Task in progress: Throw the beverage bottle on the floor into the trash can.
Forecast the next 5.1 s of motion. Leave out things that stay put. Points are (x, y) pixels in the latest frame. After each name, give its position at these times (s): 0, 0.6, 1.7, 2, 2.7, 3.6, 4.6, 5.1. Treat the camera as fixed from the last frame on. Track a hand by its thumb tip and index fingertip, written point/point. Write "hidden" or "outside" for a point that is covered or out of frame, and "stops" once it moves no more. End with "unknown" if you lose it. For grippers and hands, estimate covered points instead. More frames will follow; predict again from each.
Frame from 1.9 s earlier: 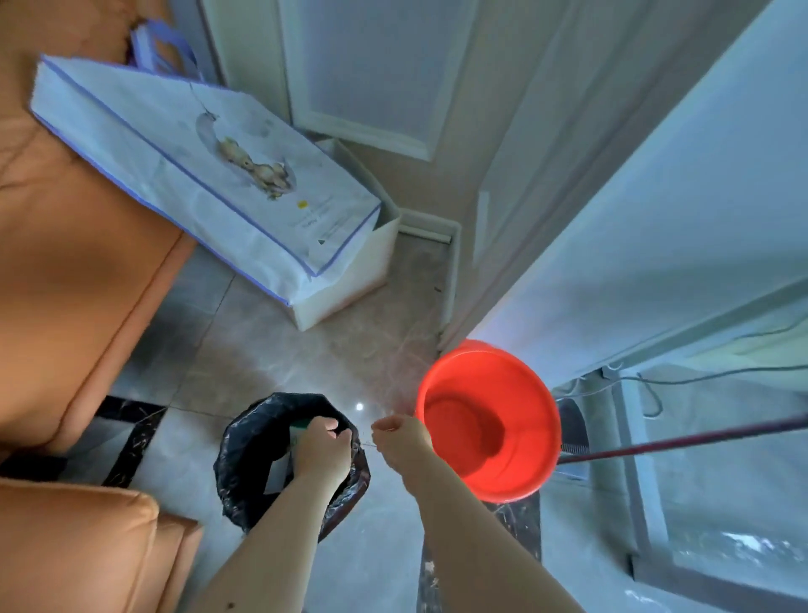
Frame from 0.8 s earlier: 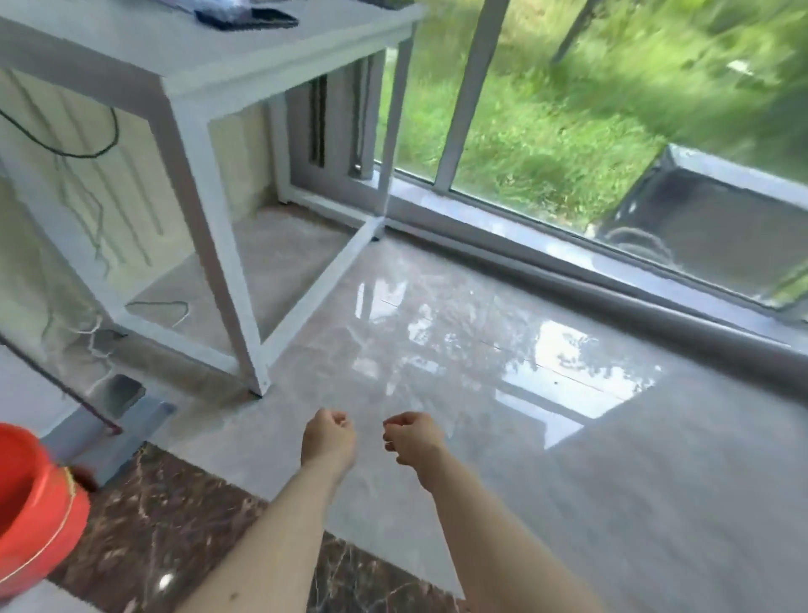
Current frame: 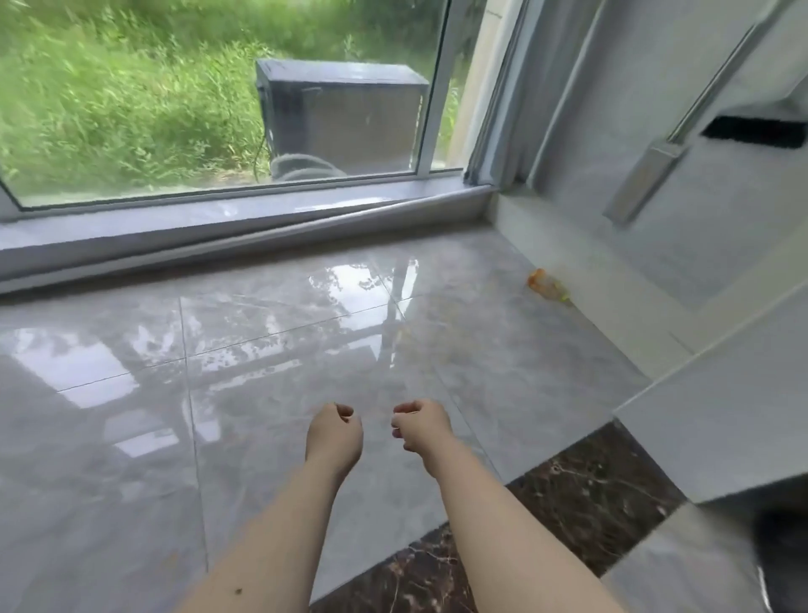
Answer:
plastic beverage bottle with yellow-orange label and yellow cap: (548, 286) (548, 286) (548, 286) (548, 286) (548, 286) (548, 286) (548, 287) (549, 268)
left hand: (351, 413)/(349, 409) (453, 308)/(449, 310) (548, 226)/(544, 230) (544, 208)/(541, 212) (568, 213)/(564, 218) (560, 250)/(557, 254) (547, 279)/(533, 271) (547, 252)/(535, 252)
right hand: (397, 421)/(391, 416) (486, 321)/(483, 316) (574, 236)/(570, 232) (566, 218)/(564, 211) (583, 226)/(584, 217) (574, 259)/(571, 263) (558, 289)/(563, 301) (567, 276)/(568, 287)

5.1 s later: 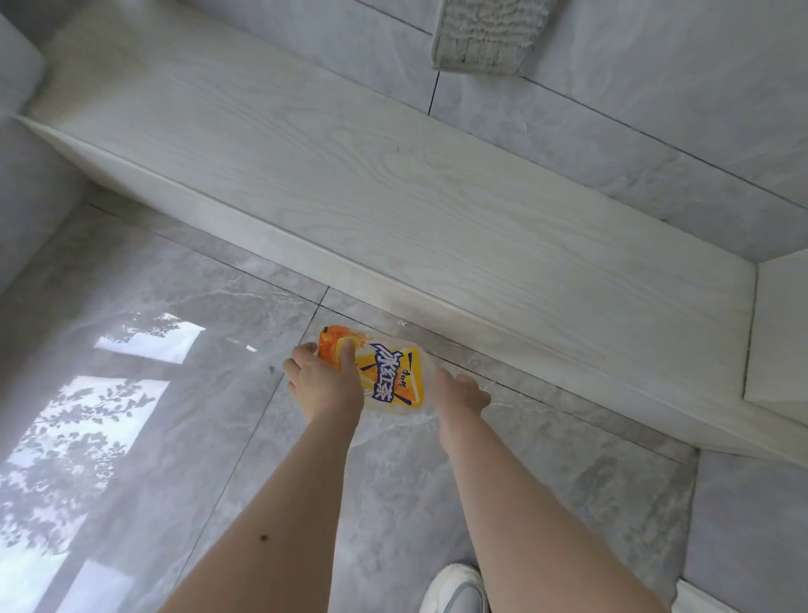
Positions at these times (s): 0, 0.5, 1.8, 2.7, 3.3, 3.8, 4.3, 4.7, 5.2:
plastic beverage bottle with yellow-orange label and yellow cap: (381, 370) (261, 311) hidden hidden hidden hidden hidden hidden hidden
left hand: (345, 338)/(312, 344) (141, 293)/(108, 323) unknown
right hand: (445, 373)/(458, 380) (369, 274)/(395, 270) unknown

